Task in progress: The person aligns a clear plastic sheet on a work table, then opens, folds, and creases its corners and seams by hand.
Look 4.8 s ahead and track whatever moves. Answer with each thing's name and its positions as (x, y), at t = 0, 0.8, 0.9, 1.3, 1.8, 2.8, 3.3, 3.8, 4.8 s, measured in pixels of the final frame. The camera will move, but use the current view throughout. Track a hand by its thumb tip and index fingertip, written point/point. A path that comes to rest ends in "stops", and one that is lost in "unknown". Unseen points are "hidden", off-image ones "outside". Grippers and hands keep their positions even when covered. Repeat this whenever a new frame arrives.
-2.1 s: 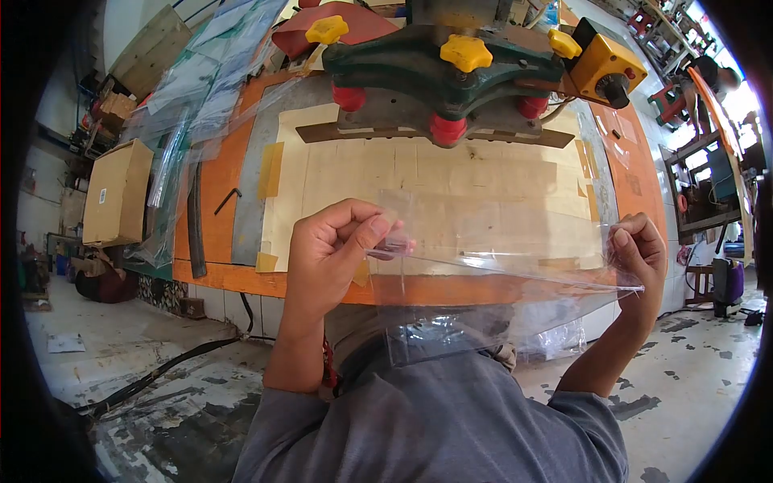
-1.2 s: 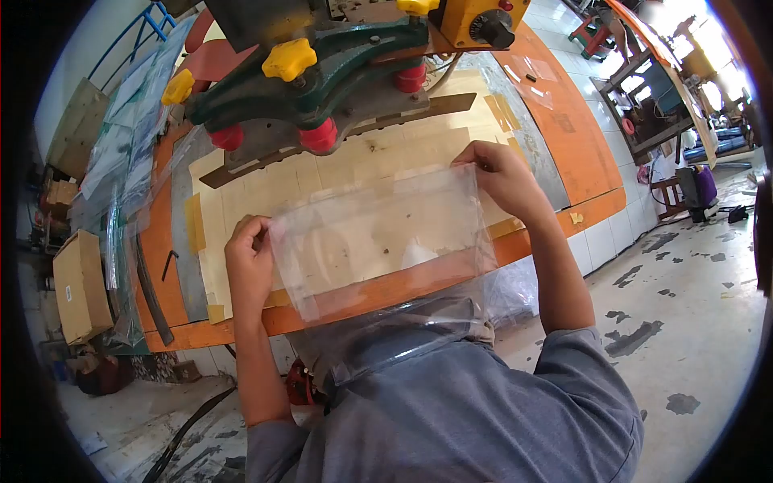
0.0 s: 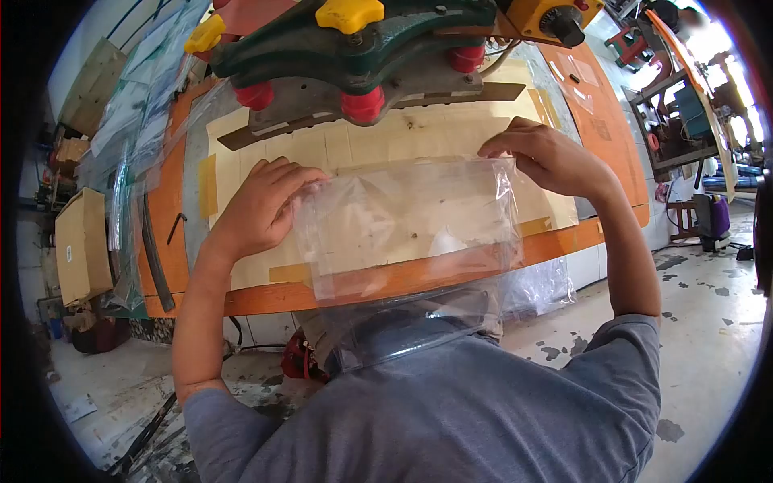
left hand: (294, 205)/(319, 178) (310, 238)/(323, 215) (316, 246)/(323, 217) (329, 256)/(322, 215) (302, 254)/(316, 214) (298, 297)/(319, 219) (301, 288)/(320, 219) (306, 265)/(322, 214) (293, 250)/(323, 209)
right hand: (523, 157)/(494, 154) (504, 205)/(493, 184) (505, 206)/(494, 184) (506, 209)/(493, 184) (506, 205)/(493, 183) (507, 204)/(491, 181) (503, 202)/(491, 181) (506, 205)/(491, 173) (494, 200)/(479, 158)

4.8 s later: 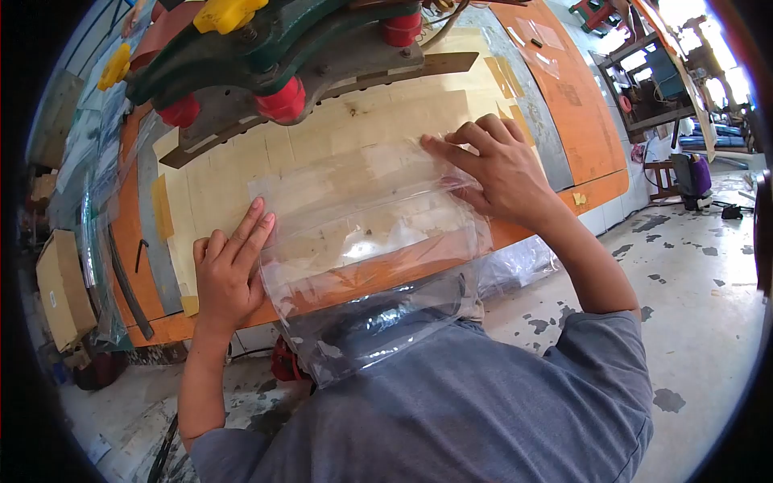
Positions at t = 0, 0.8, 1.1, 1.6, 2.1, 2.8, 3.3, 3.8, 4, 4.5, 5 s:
clear plastic bag: (372, 254) (370, 251) (369, 251) (364, 231) (358, 223) (359, 226) (364, 224) stops
left hand: (249, 263)/(270, 217) (251, 264)/(268, 217) (253, 263)/(267, 215) (252, 223)/(258, 182) (256, 213)/(255, 175) (254, 212)/(252, 174) (257, 206)/(256, 170) (255, 203)/(256, 169) stops
right hand: (453, 183)/(431, 139) (466, 186)/(451, 141) (475, 184)/(450, 139) (451, 135)/(434, 101) (442, 124)/(429, 93) (440, 120)/(433, 93) stops

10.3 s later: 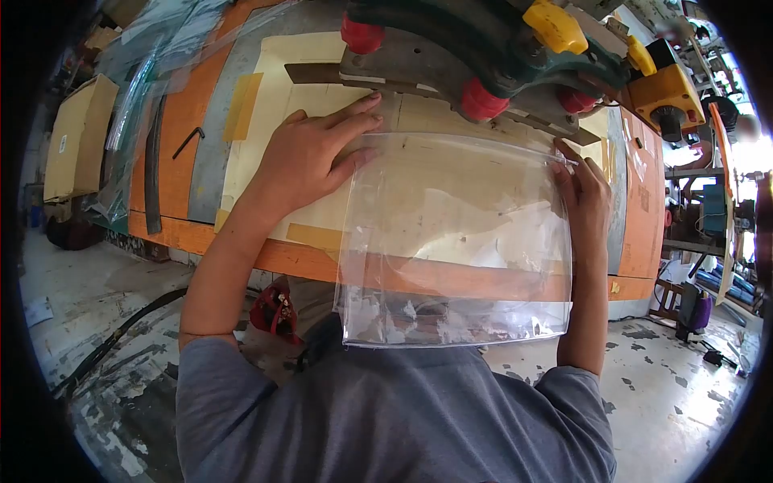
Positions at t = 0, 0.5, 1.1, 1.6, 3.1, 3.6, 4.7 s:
left hand: (361, 158)/(370, 124) (358, 156)/(381, 122) (357, 162)/(390, 135) (350, 168)/(385, 139) (354, 164)/(388, 136) (346, 167)/(385, 138) (355, 166)/(389, 136)
right hand: (558, 165)/(562, 142) (565, 183)/(563, 153) (560, 189)/(555, 168) stops

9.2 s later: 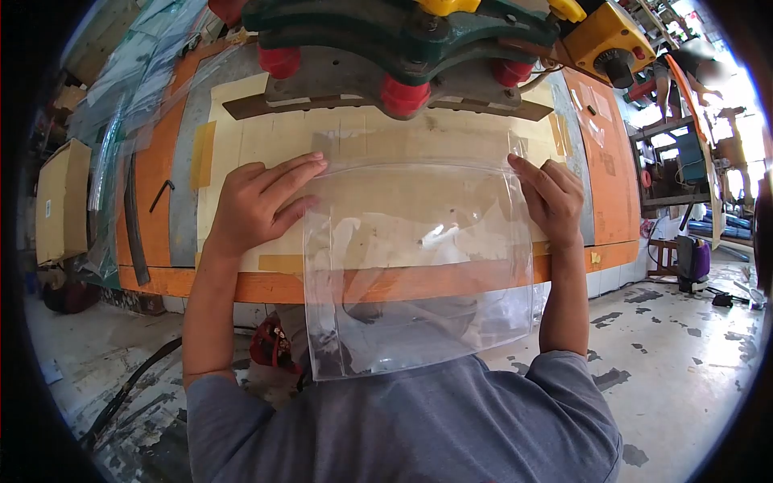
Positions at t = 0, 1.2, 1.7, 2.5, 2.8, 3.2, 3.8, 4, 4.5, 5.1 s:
clear plastic bag: (420, 244) (418, 249) (425, 251) (429, 253) (424, 249) (421, 251) (425, 242) (423, 243) (393, 317) (385, 315)
left hand: (308, 203)/(321, 164) (316, 223)/(295, 175) (315, 228)/(308, 182) (298, 222)/(310, 171) (285, 196)/(297, 159) (287, 194)/(298, 162) (263, 214)/(286, 194) (237, 264)/(270, 219) (342, 390)/(419, 254) (310, 377)/(411, 218)
right hand: (523, 177)/(516, 156) (519, 190)/(532, 185) (534, 171)/(542, 178) (533, 169)/(538, 172) (527, 173)/(529, 163) (521, 175)/(526, 162) (529, 192)/(539, 183) (540, 226)/(558, 208) (470, 314)/(499, 267) (492, 241)/(465, 250)

